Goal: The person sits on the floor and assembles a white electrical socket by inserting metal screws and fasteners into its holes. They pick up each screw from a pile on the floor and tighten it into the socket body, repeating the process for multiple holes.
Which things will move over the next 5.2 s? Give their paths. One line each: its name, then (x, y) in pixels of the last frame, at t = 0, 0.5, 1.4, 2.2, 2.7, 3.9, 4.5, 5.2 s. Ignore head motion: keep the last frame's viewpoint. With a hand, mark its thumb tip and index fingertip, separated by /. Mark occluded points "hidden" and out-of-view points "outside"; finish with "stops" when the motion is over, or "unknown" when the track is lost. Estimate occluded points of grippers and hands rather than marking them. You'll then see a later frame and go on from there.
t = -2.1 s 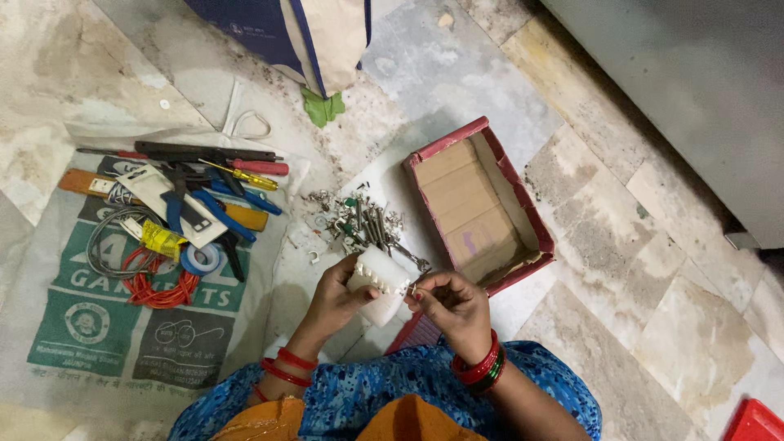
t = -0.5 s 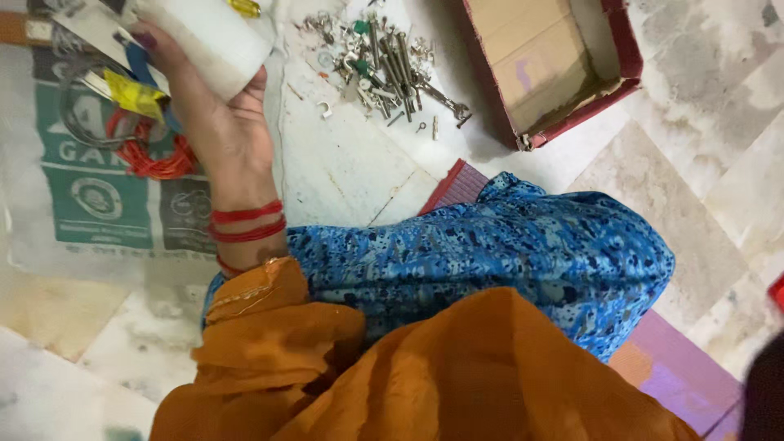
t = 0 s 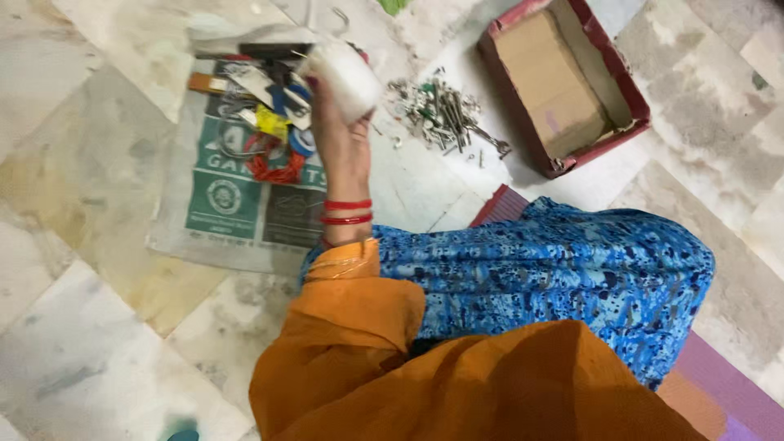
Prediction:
white plastic socket block: (342, 80) (336, 79) (304, 66) (305, 65) (314, 67) (418, 123) (430, 142) (442, 145)
left hand: (313, 86)/(319, 60) (304, 82)/(320, 54) (271, 72)/(285, 54) (272, 70)/(288, 51) (278, 70)/(295, 49) (397, 108)/(413, 100) (416, 129)/(432, 124) (435, 149)/(438, 127)

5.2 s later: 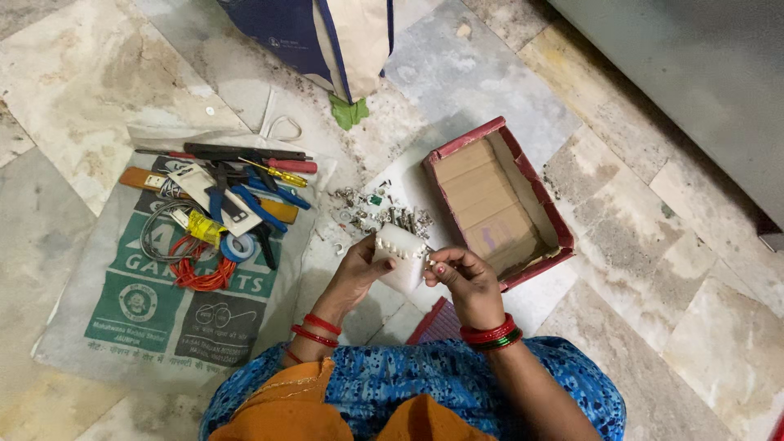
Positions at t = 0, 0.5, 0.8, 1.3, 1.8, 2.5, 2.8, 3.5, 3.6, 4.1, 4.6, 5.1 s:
white plastic socket block: (401, 257) (404, 259) (404, 260) (404, 260) (404, 264) (325, 204) (338, 205) (348, 212) stops
left hand: (392, 263)/(398, 240) (400, 273)/(400, 240) (401, 273)/(400, 242) (400, 273)/(401, 242) (401, 280)/(404, 251) (324, 207)/(314, 189) (338, 210)/(329, 196) (343, 214)/(340, 197) (342, 217)/(340, 200) (342, 215)/(338, 201) (350, 221)/(344, 203) (350, 221)/(346, 203)
right hand: (439, 266)/(434, 259) (443, 264)/(438, 256) (441, 264)/(436, 257) (440, 264)/(436, 257) (438, 269)/(440, 266) (400, 256)/(395, 248) (384, 254)/(379, 250) (395, 233)/(392, 234) (400, 239)/(396, 238) (385, 262)/(379, 256) (377, 267)/(372, 260) (406, 230)/(410, 220)

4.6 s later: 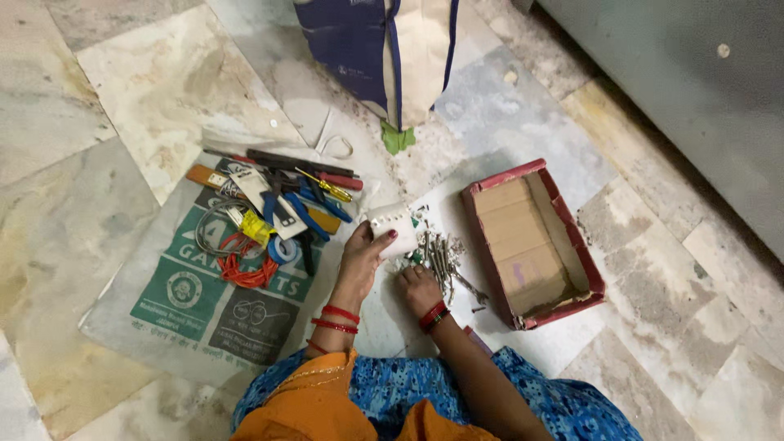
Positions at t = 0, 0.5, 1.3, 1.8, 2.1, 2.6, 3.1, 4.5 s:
white plastic socket block: (392, 230) (393, 229) (406, 237) (410, 240) (409, 241) (411, 243) (418, 251) (370, 216)
small white-capped metal fastener: hidden (435, 244) (449, 238) (453, 237) (453, 238) (454, 240) (445, 243) hidden
left hand: (393, 234)/(388, 217) (393, 233)/(390, 217) (406, 243)/(403, 225) (408, 246)/(405, 227) (409, 247)/(405, 228) (409, 248)/(408, 230) (416, 257)/(415, 236) (372, 220)/(363, 212)
right hand: (405, 284)/(401, 277) (439, 251)/(444, 242) (461, 244)/(458, 236) (465, 242)/(461, 233) (466, 241)/(462, 234) (466, 245)/(466, 240) (453, 250)/(452, 243) (418, 265)/(417, 245)

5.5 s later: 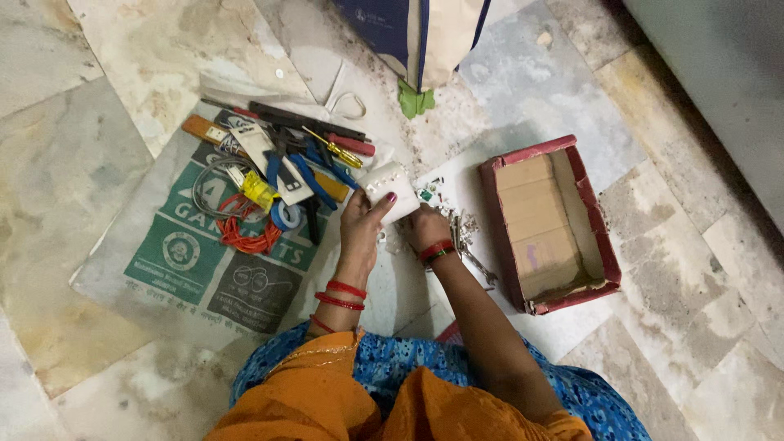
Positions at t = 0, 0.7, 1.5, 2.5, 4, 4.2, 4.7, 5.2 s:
white plastic socket block: (391, 192) (397, 197) (418, 213) (424, 222) (425, 223) (424, 222) (424, 209) (420, 210)
small white-capped metal fastener: hidden (429, 217) (454, 216) (451, 235) (451, 228) (458, 231) (451, 218) (446, 217)
left hand: (391, 197)/(382, 181) (398, 203)/(390, 188) (407, 216)/(413, 198) (415, 228)/(421, 204) (418, 229)/(425, 205) (406, 220)/(415, 192) (428, 236)/(419, 193) (435, 239)/(403, 187)
right hand: (408, 220)/(411, 215) (438, 221)/(431, 212) (468, 217)/(464, 212) (459, 234)/(456, 230) (456, 230)/(460, 232) (464, 224)/(467, 225) (448, 227)/(459, 215) (448, 221)/(456, 216)

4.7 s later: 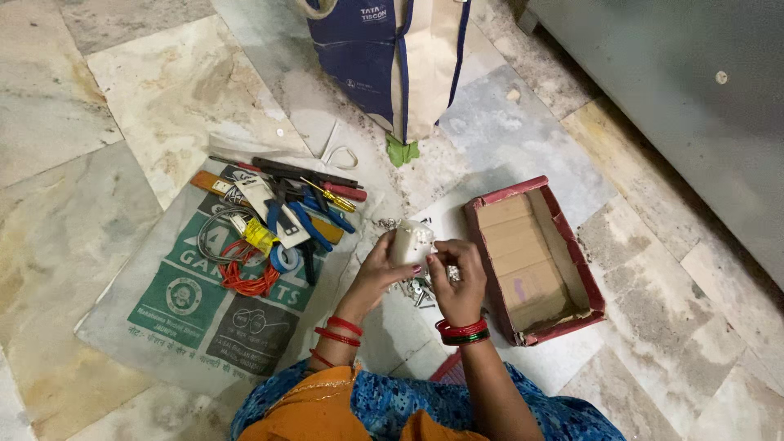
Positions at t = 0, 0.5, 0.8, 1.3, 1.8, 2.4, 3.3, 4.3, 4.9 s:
white plastic socket block: (410, 244) (408, 245) (408, 248) (365, 229) (370, 230) (375, 235) (331, 227) (363, 230) (438, 271)
small white-capped metal fastener: hidden hidden hidden hidden hidden hidden (427, 227) (415, 235) (457, 283)
left hand: (415, 268)/(406, 230) (422, 272)/(391, 226) (421, 273)/(402, 232) (378, 236)/(359, 221) (384, 240)/(364, 220) (389, 245)/(368, 226) (353, 233)/(322, 224) (378, 239)/(359, 223) (442, 285)/(438, 266)
right hand: (430, 257)/(439, 245) (430, 251)/(436, 246) (427, 252)/(428, 246) (434, 258)/(427, 249) (441, 253)/(446, 250) (436, 242)/(439, 240) (429, 235)/(429, 230) (427, 239)/(422, 236) (460, 289)/(460, 282)

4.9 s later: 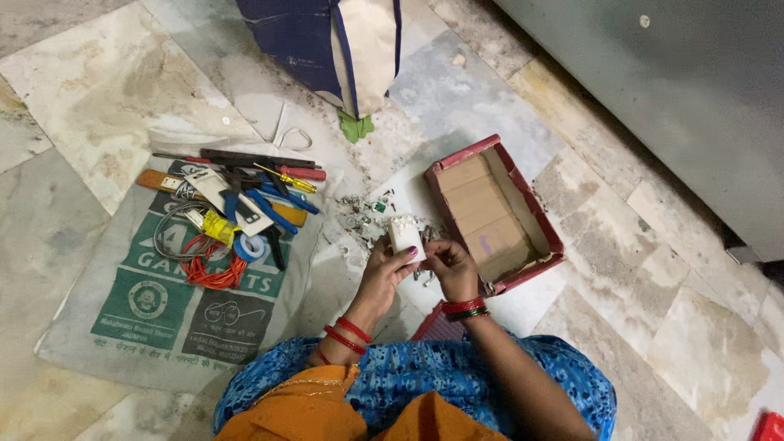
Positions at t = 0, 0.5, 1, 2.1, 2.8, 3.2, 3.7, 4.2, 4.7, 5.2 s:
white plastic socket block: (405, 239) (412, 244) (414, 247) (407, 239) (409, 238) (411, 241) (413, 242) (416, 245) (363, 220) (357, 215)
left hand: (410, 251)/(405, 234) (417, 258)/(408, 236) (414, 261)/(412, 240) (417, 262)/(393, 222) (419, 267)/(390, 222) (424, 271)/(392, 224) (426, 271)/(392, 223) (428, 274)/(394, 228) (379, 231)/(356, 213) (373, 226)/(349, 208)
right hand: (430, 254)/(429, 248) (426, 255)/(424, 246) (427, 264)/(420, 255) (445, 258)/(441, 247) (441, 262)/(439, 252) (439, 263)/(439, 253) (439, 263)/(440, 254) (437, 260)/(443, 255) (458, 231)/(458, 229) (425, 238)/(419, 233)

